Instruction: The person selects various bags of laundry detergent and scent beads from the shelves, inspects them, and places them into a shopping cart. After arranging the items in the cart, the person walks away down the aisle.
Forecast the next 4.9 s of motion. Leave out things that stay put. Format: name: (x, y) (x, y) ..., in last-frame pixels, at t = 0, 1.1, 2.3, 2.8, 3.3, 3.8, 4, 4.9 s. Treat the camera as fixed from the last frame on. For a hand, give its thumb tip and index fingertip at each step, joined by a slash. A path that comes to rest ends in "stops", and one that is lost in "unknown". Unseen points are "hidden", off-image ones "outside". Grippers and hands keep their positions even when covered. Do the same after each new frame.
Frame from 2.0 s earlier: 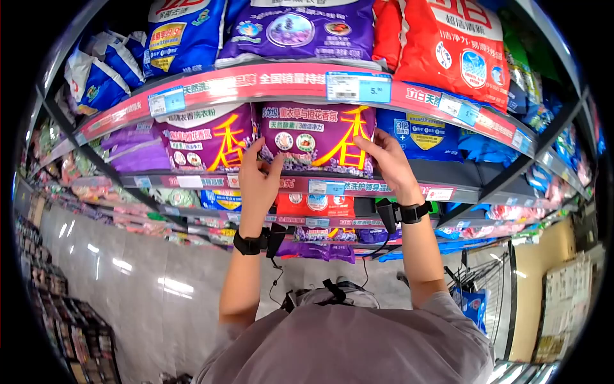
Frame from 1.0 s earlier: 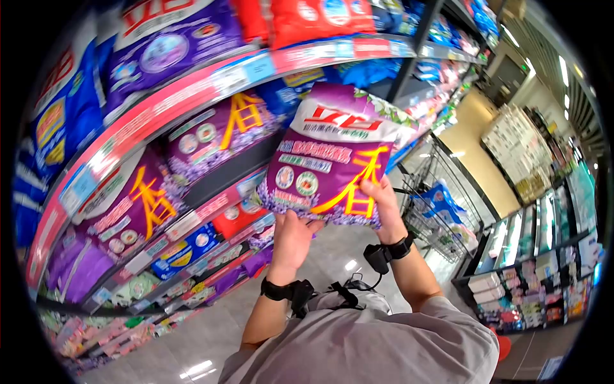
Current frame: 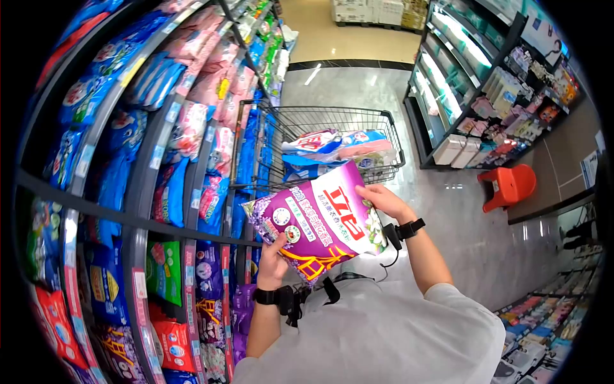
purple and white detergent bag: (319, 221) (341, 137) (313, 154) stops
black wire shopping cart: (326, 149) (326, 149) (326, 149) (326, 149) (326, 149) (311, 152) (306, 149) (313, 167)
left hand: (283, 232)/(281, 216) (251, 127)/(265, 125) (290, 136)/(290, 139) (287, 140)/(284, 140) (259, 189)/(256, 189) (247, 289)/(244, 286) (253, 324)/(249, 323) (207, 297)/(207, 292)
right hand: (359, 185)/(353, 196) (317, 83)/(313, 88) (312, 136)/(306, 140) (293, 148)/(291, 153) (268, 167)/(266, 173) (304, 195)/(304, 177) (304, 190)/(309, 175) (319, 198)/(322, 193)

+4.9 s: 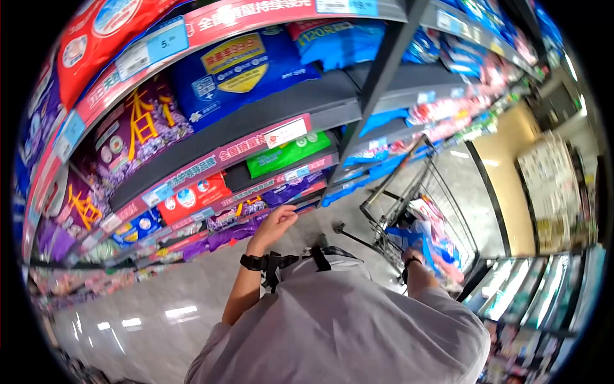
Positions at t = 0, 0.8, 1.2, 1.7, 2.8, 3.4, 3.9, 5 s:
black wire shopping cart: (422, 226) (414, 239) (404, 244) (375, 259) (315, 311) (308, 319) (308, 330) (308, 330)
left hand: (295, 215)/(295, 207) (249, 278)/(251, 270) (238, 321)/(240, 313) (243, 312)/(239, 296) (227, 298)/(233, 282) (215, 287)/(226, 275) (135, 291)/(133, 277) (74, 238)/(65, 230)
right hand: (406, 249)/(410, 248) (375, 262)/(388, 255) (369, 271)/(378, 271) (333, 291)/(342, 291) (296, 358)/(309, 358) (271, 361)/(290, 359) (224, 341)/(234, 340) (81, 223)/(90, 193)

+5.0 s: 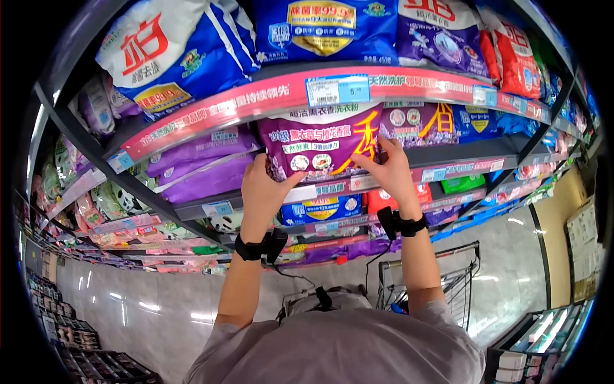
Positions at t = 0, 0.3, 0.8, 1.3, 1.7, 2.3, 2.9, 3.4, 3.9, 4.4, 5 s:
purple and white detergent bag: (321, 142) (330, 140) (332, 233) (349, 326) outside outside outside outside outside outside hidden
left hand: (299, 172)/(272, 158) (295, 165)/(278, 144) (280, 259)/(281, 231) (323, 313)/(333, 271) outside/(369, 375) outside outside outside/(422, 383) outside (406, 373)/(409, 366) (243, 246)/(250, 243)
right hand: (354, 157)/(377, 137) (402, 141)/(388, 130) (378, 263)/(367, 242) (336, 361)/(345, 348) outside outside outside outside outside (435, 383)/(439, 381) (308, 273)/(310, 268)

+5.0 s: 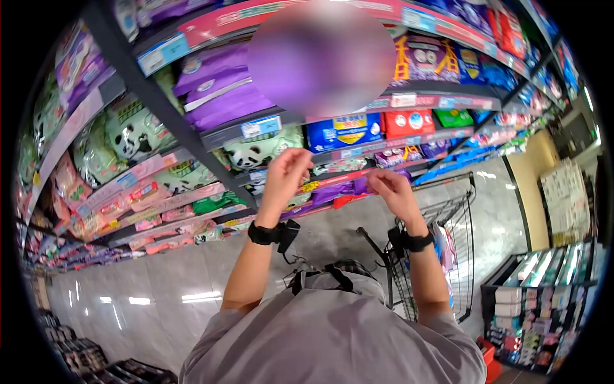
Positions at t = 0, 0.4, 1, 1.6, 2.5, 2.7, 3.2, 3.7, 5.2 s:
lavender detergent bag with teddy bear: (219, 75) (219, 75) (254, 51) (261, 87) (380, 216) (418, 250) (464, 268) (456, 286) (478, 320)
left hand: (308, 155)/(311, 154) (211, 100)/(225, 100) (196, 73)/(210, 81) (241, 147)/(252, 150) (314, 243)/(316, 200) (379, 258)/(368, 232) (461, 237)/(465, 233) (470, 237)/(471, 255) (482, 307)/(495, 297)
right hand: (374, 178)/(371, 176) (321, 69)/(303, 85) (310, 55)/(305, 69) (340, 108)/(332, 105) (437, 230)/(414, 223) (461, 229)/(446, 218) (487, 229)/(474, 225) (486, 281)/(478, 278) (489, 322)/(486, 318)

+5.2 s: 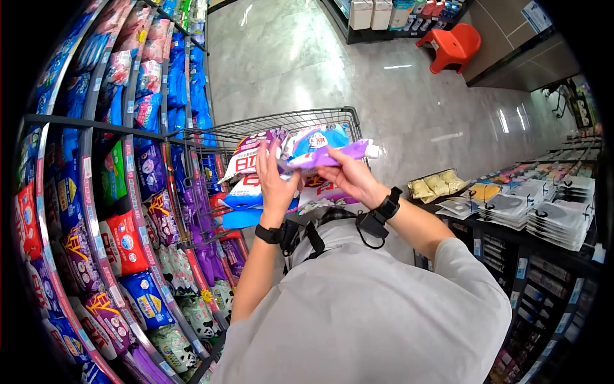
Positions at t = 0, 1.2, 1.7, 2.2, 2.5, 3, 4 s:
lavender detergent bag with teddy bear: (328, 156) (329, 177) stops
left hand: (296, 167)/(278, 146) (306, 202)/(297, 186) (279, 288)/(265, 279) (261, 368)/(254, 367) outside outside outside
right hand: (330, 145)/(321, 150) (319, 201)/(317, 214) (265, 261)/(267, 273) (245, 370)/(255, 373) outside outside outside

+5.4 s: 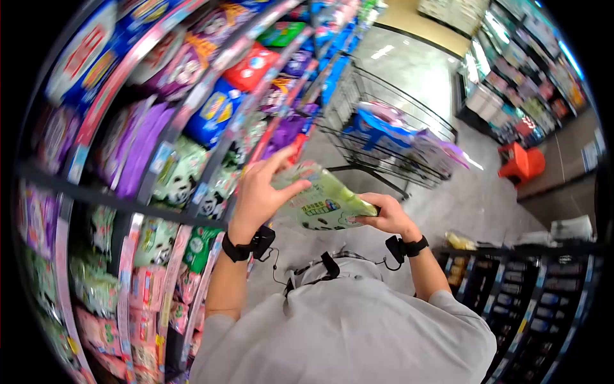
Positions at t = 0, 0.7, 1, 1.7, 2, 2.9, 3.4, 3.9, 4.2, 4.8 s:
green panda detergent bag: (321, 200) (427, 137) (419, 108) (440, 90) (441, 123) (437, 119) hidden hidden hidden hidden
left hand: (302, 182)/(292, 157) (420, 88)/(425, 91) (406, 60)/(411, 63) (416, 65)/(421, 73) (419, 117)/(417, 124) (404, 117)/(401, 126) (334, 141)/(336, 156) (229, 225)/(239, 231) (178, 270)/(182, 272) (120, 303)/(120, 306)
right hand: (359, 217)/(353, 197) (433, 178)/(402, 185) (445, 144)/(427, 138) (464, 100)/(460, 101) (454, 137)/(456, 142) (450, 117)/(451, 121) (368, 128)/(366, 128) (250, 211)/(248, 211) (198, 242)/(198, 243) (129, 255)/(122, 254)

